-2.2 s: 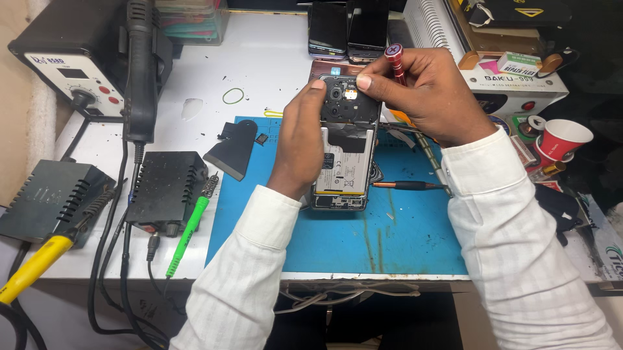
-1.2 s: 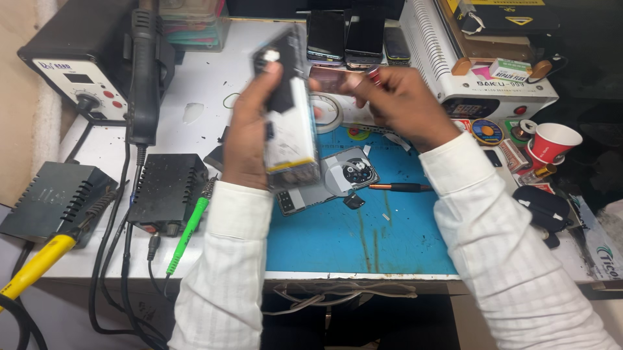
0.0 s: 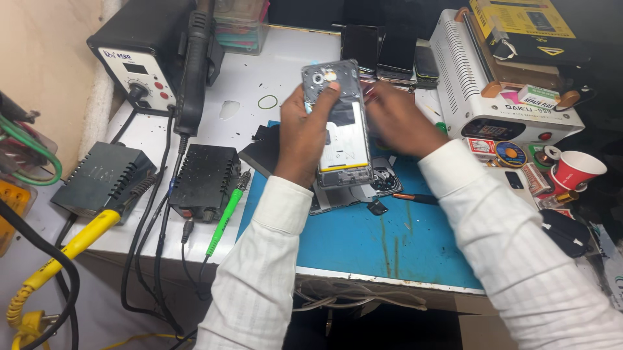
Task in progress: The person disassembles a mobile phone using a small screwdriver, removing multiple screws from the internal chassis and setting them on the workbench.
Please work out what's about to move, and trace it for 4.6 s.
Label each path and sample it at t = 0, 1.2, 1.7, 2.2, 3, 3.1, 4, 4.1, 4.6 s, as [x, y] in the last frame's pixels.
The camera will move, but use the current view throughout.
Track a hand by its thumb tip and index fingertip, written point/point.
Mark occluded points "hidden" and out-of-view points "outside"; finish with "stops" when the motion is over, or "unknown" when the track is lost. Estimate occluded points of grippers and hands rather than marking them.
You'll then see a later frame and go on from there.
opened smartphone with exposed battery: [338, 124] [370, 153] [377, 167] stops
red precision screwdriver: [368, 91] [419, 95] [414, 106] [407, 118] [407, 92] [405, 92] [408, 92] [409, 92] [398, 89]
left hand: [335, 84]/[340, 83] [351, 98]/[375, 119] [394, 138]/[391, 127] [394, 146]/[390, 133] [391, 143]/[391, 136] stops
right hand: [365, 101]/[364, 97] [388, 104]/[390, 101] [385, 118]/[383, 110] [388, 125]/[377, 116] [402, 82]/[436, 67] [400, 85]/[433, 71] [404, 84]/[437, 69] [403, 85]/[435, 72] [401, 89]/[424, 68]

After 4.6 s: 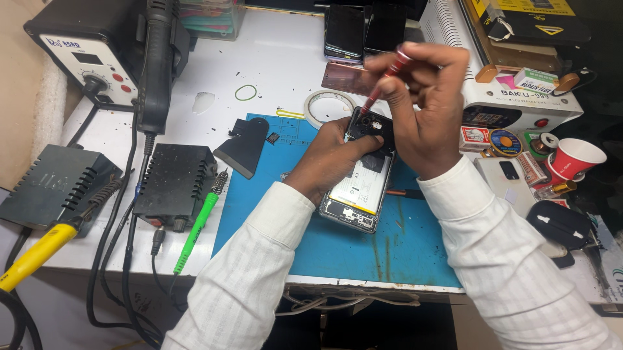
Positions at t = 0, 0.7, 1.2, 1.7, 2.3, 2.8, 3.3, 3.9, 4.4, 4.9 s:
opened smartphone with exposed battery: [361, 172] [359, 161] [358, 159] [349, 142] [289, 108] [290, 109] [305, 117] [279, 107] [301, 116] [342, 144]
red precision screwdriver: [384, 82] [368, 78] [362, 76] [430, 35] hidden hidden hidden [344, 136] [339, 122] [371, 93]
left hand: [379, 138]/[379, 130] [371, 127]/[371, 121] [367, 126]/[367, 122] [354, 110]/[353, 102] [277, 70]/[290, 65] [277, 74]/[285, 67] [299, 78]/[303, 72] [262, 75]/[275, 65] [281, 77]/[295, 75] [320, 87]/[346, 93]
right hand: [386, 82]/[412, 57] [352, 67]/[394, 36] [346, 72]/[382, 38] [432, 30]/outside [329, 141]/[329, 130] [331, 158]/[320, 129] [328, 142]/[320, 119] [332, 148]/[333, 138] [338, 137]/[338, 126] [355, 110]/[360, 97]

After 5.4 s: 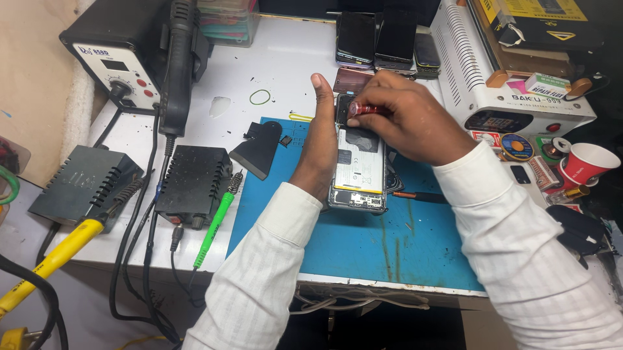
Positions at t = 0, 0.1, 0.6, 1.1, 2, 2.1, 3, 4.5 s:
red precision screwdriver: [366, 110] [363, 112] [360, 117] [409, 62] [377, 89] [377, 90] [381, 87] [360, 91]
left hand: [315, 86]/[360, 98] [313, 85]/[364, 106] [315, 91]/[356, 101] [306, 82]/[384, 99] [307, 85]/[379, 113] [306, 86]/[379, 110] [312, 87]/[368, 108] [314, 91]/[356, 91]
right hand: [358, 121]/[355, 110] [355, 124]/[353, 112] [361, 125]/[356, 112] [409, 57]/[435, 26] [371, 81]/[408, 59] [371, 81]/[407, 59] [375, 81]/[411, 59] [366, 77]/[379, 56]

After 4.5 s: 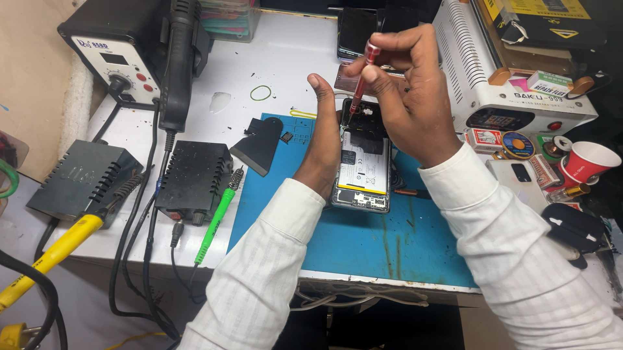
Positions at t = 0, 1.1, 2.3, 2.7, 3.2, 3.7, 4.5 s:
opened smartphone with exposed battery: [364, 156] [362, 154] [277, 102] [282, 105] [342, 125] [354, 134] [362, 141]
red precision screwdriver: [361, 86] [361, 85] [353, 148] [348, 126] [407, 63] [420, 54] [414, 87]
left hand: [315, 85]/[356, 87] [313, 84]/[346, 83] [245, 76]/[270, 61] [269, 84]/[284, 52] [344, 121]/[375, 108] [359, 135]/[381, 119] [370, 142]/[392, 135]
right hand: [367, 71]/[380, 50] [360, 79]/[384, 52] [339, 169]/[342, 158] [339, 144]/[345, 138] [391, 72]/[383, 81] [410, 57]/[401, 76] [387, 99]/[385, 86]

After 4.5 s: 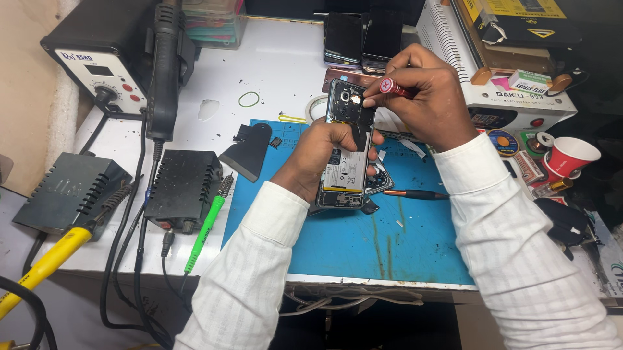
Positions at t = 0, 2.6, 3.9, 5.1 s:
opened smartphone with exposed battery: [347, 144] [366, 145] [338, 150] [262, 117]
red precision screwdriver: [396, 89] [384, 49] [456, 29] [331, 151]
left hand: [354, 144]/[376, 137] [364, 131]/[389, 117] [334, 140]/[363, 125] [194, 82]/[261, 63]
right hand: [371, 101]/[367, 89] [403, 33]/[403, 32] [431, 40]/outside [323, 160]/[323, 148]

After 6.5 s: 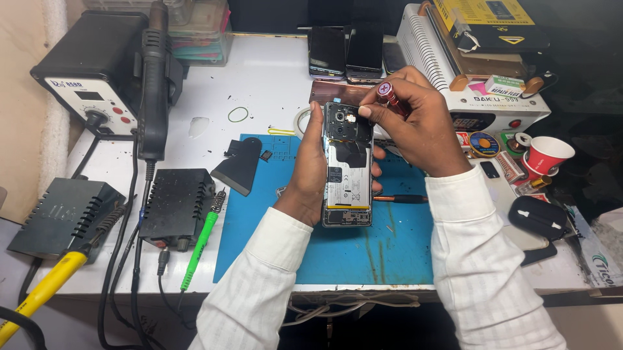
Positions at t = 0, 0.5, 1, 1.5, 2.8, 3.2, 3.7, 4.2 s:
opened smartphone with exposed battery: [349, 164] [347, 168] [348, 170] [349, 170] [351, 171] [351, 172] [340, 168] [258, 132]
red precision screwdriver: [392, 99] [379, 115] [374, 112] [398, 84] [370, 93] [375, 96] [398, 67] [333, 151]
left hand: [313, 105]/[370, 128] [316, 108]/[373, 133] [317, 113]/[371, 137] [321, 115]/[372, 134] [322, 118]/[371, 137] [321, 118]/[371, 136] [307, 114]/[359, 125] [208, 100]/[267, 74]
right hand: [361, 112]/[364, 107] [358, 125]/[354, 120] [357, 124]/[348, 112] [391, 75]/[437, 57] [375, 88]/[402, 64] [373, 86]/[405, 66] [390, 83]/[429, 45] [322, 159]/[326, 151]

